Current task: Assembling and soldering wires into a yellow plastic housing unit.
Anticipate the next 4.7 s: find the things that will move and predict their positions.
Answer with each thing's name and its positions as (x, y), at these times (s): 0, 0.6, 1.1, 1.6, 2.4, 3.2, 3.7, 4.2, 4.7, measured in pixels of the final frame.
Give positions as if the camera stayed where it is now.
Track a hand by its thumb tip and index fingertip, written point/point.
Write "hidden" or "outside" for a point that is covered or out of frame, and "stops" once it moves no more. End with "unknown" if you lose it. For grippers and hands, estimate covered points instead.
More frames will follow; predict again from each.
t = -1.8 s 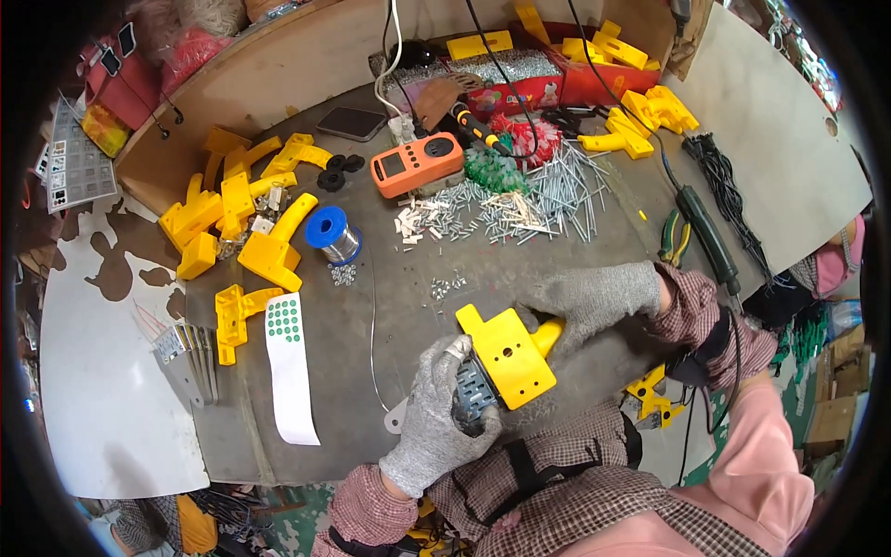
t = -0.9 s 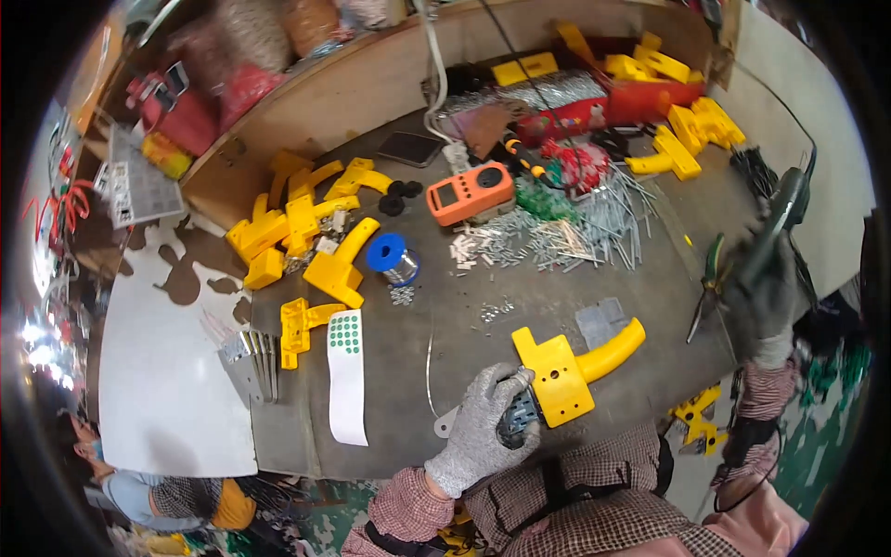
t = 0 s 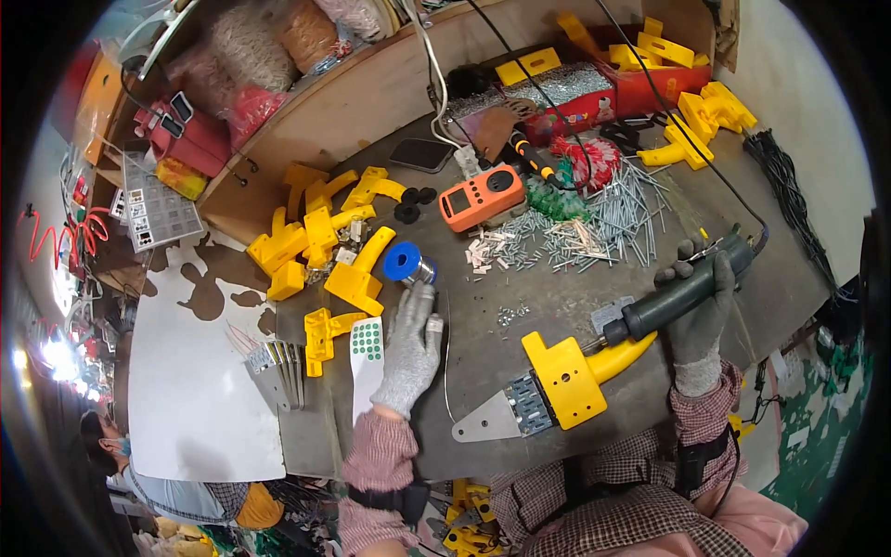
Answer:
yellow plastic housing with metal heating plate: (565, 380) (565, 380) (565, 380) (565, 380) (560, 392) (568, 394) (568, 397) (575, 397) (556, 383)
dark green electric screwdriver: (679, 294) (682, 293) (677, 295) (677, 302) (677, 302) (680, 310) (679, 311) (676, 310) (692, 335)
left hand: (448, 328)/(435, 293) (433, 293)/(430, 292) (437, 309)/(432, 301) (496, 391)/(495, 377) (513, 397)/(507, 392) (520, 397)/(512, 394) (522, 395)/(513, 386) (524, 397)/(524, 384) (419, 330)/(412, 328)
right hand: (722, 257)/(699, 238) (724, 258)/(702, 243) (721, 256)/(695, 242) (726, 258)/(698, 244) (726, 260)/(697, 246) (733, 272)/(698, 272) (731, 272)/(698, 272) (730, 273)/(697, 267) (749, 301)/(725, 282)

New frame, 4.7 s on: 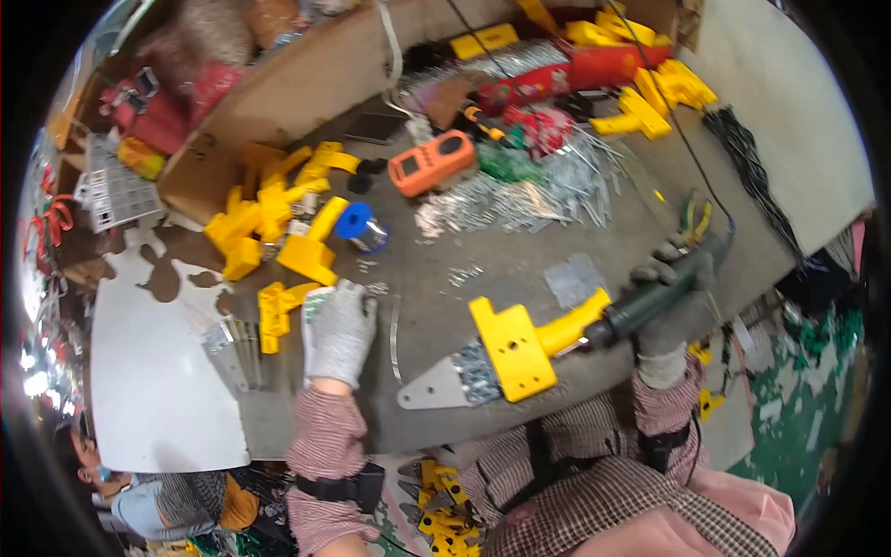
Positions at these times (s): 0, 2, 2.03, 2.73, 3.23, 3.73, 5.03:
yellow plastic housing with metal heating plate: (515, 351) (490, 360) (487, 361) (514, 361) (514, 360) (507, 358) (538, 363)
dark green electric screwdriver: (654, 294) (643, 289) (650, 280) (739, 215) stops
left hand: (372, 301)/(365, 299) (484, 406)/(476, 391) (478, 410)/(469, 388) (467, 370)/(461, 341) (460, 374)/(449, 346) (518, 211)/(515, 180) (446, 364)/(408, 322)
right hand: (712, 260)/(685, 241) (704, 249)/(673, 241) (705, 234)/(675, 228) (544, 124)/(550, 121) (575, 135)/(581, 132) (525, 152)/(537, 139) (516, 338)/(505, 317)

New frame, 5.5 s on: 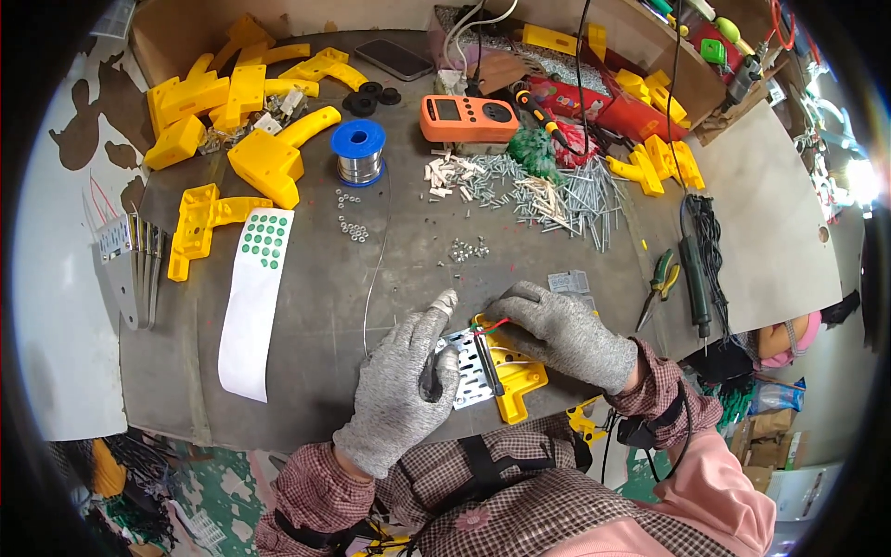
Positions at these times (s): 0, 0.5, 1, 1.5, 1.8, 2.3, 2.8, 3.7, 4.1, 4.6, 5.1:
yellow plastic housing with metal heating plate: (510, 370) (505, 367) (505, 354) (505, 359) (504, 359) (520, 333) (519, 377) (517, 350) (495, 377) (505, 382) (501, 396)
red indicator light with wires: (498, 324) (493, 331) (579, 267) (526, 318) (524, 336) (567, 394) (567, 394) (567, 394) (567, 394) (523, 304) (505, 319)
green indicator light with wires: (476, 330) (478, 333) (486, 324) (486, 324) (486, 324) (486, 324) (486, 324) (486, 324) (486, 324) (501, 296) (477, 325)
left hand: (441, 359)/(442, 302) (444, 368)/(444, 299) (445, 365)/(444, 311) (450, 363)/(453, 317) (468, 382)/(455, 319) (470, 381)/(512, 331) (538, 410)/(530, 356) (524, 382)/(520, 324) (487, 321)/(465, 271) (485, 386)/(514, 354) (469, 331)/(443, 288)
right hand: (505, 343)/(491, 317) (499, 346)/(494, 320) (543, 301)/(536, 311) (518, 330)/(512, 311) (520, 335)/(511, 314) (540, 345)/(540, 300) (539, 394)/(542, 351) (537, 367)/(545, 321) (521, 368)/(504, 333) (508, 323)/(495, 301) (492, 336)/(494, 323)

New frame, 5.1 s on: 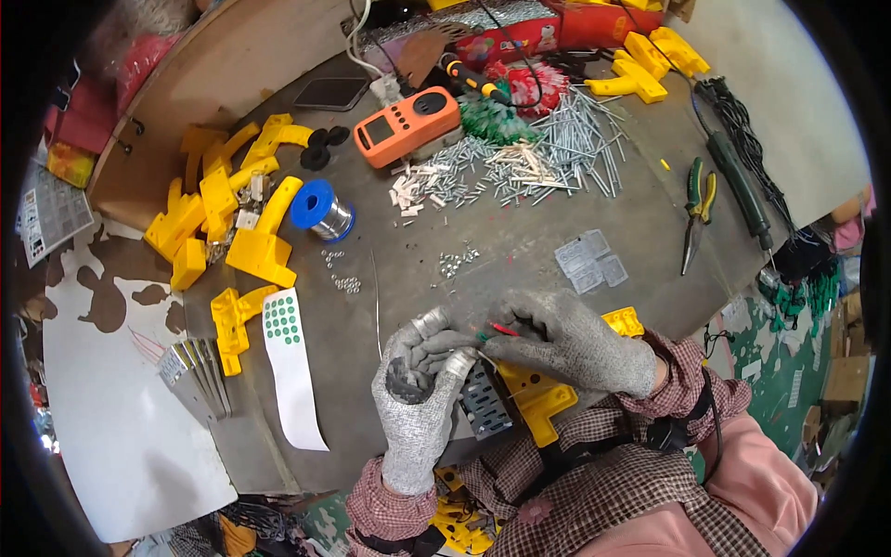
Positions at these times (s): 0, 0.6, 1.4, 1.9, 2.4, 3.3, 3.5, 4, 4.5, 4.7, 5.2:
red indicator light with wires: (503, 329) (492, 328) (496, 346) (510, 349) (505, 346) (511, 338) (508, 338) (507, 341) (497, 349) (500, 351) (493, 351)
green indicator light with wires: (483, 337) (493, 354) (483, 348) (488, 349) hidden hidden hidden hidden hidden hidden hidden
left hand: (469, 351)/(436, 314) (468, 347)/(424, 304) (467, 353)/(418, 304) (466, 373)/(473, 345) (476, 365)/(460, 319) (478, 361)/(457, 355) (476, 357)/(464, 361) (463, 353)/(448, 350) (456, 379)/(452, 359) (457, 368)/(458, 388) (459, 351)/(449, 357)
right hand: (493, 350)/(500, 330) (504, 336)/(498, 334) (488, 376)/(491, 341) (496, 362)/(496, 345) (490, 363)/(491, 343) (488, 357)/(492, 336) (488, 358)/(489, 338) (485, 367)/(484, 346) (481, 365)/(484, 348) (481, 366)/(483, 349) (480, 370)/(475, 346)

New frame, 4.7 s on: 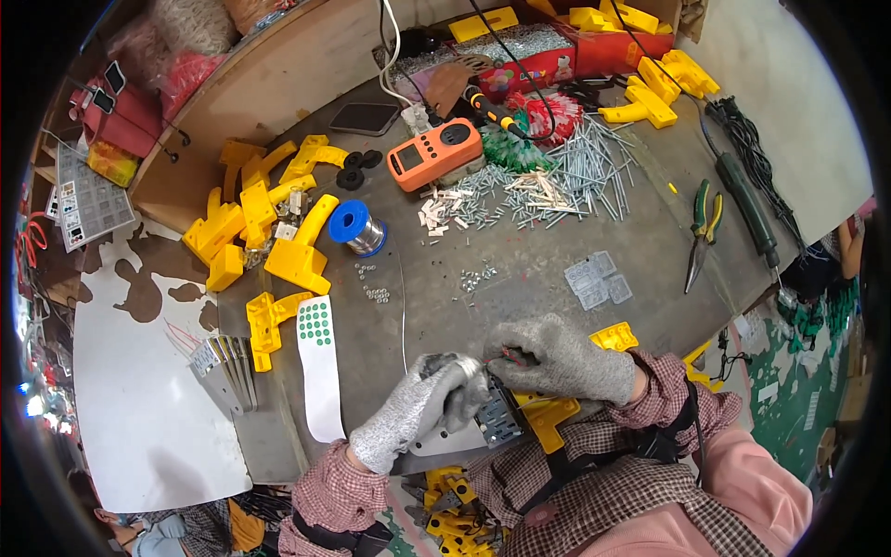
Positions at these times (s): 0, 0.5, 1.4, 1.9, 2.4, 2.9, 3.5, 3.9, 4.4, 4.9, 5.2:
yellow plastic housing with metal heating plate: (544, 404) (544, 404) (541, 407) (542, 405) (542, 408) (542, 408) (543, 406) (540, 405) (530, 385) (535, 368) (535, 368)
small white insulating sleeve: hidden hidden hidden hidden (456, 368) (459, 370) (469, 371) (476, 375) (470, 359) stops
left hand: (472, 369)/(472, 388) (475, 355)/(466, 360) (436, 243)/(431, 230) (440, 337)/(440, 326) (452, 375)/(451, 357) (457, 375)/(458, 359) (474, 386)/(472, 369) (486, 385)/(483, 371) (510, 220)/(507, 202) (513, 195)/(505, 180) (503, 188)/(507, 179)
right hand: (494, 369)/(497, 354) (493, 372)/(490, 351) (498, 382)/(499, 367) (496, 378)/(494, 363) (498, 382)/(490, 368) (498, 384)/(492, 365) (497, 382)/(494, 365) (504, 385)/(496, 365) (591, 367)/(573, 341) (748, 167)/(754, 157) (748, 142)/(755, 133)

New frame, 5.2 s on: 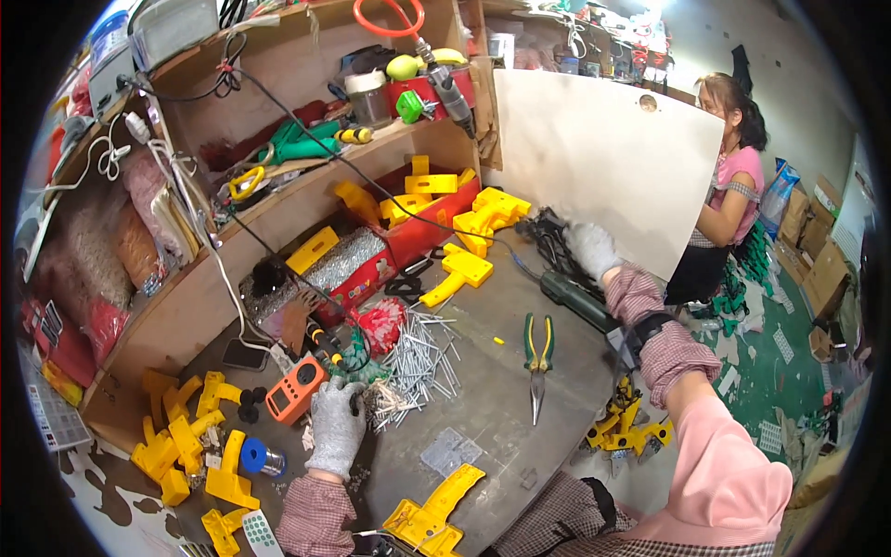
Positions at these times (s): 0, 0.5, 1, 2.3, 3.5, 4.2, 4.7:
black power cord with plug: (562, 244) (483, 277) (471, 326) (428, 317) (429, 350) (425, 353) (418, 353)
left hand: (360, 399)/(361, 390) (323, 446)/(326, 437) (358, 550)/(356, 545) (453, 393)/(455, 382) (361, 489)/(352, 475) (367, 485)/(363, 477) (366, 493)/(358, 479)
right hand: (573, 235)/(577, 221) (498, 293)/(483, 298) (576, 382)/(564, 350) (493, 370)/(473, 326) (400, 485)/(386, 466) (390, 486)/(373, 473) (381, 481)/(367, 477)

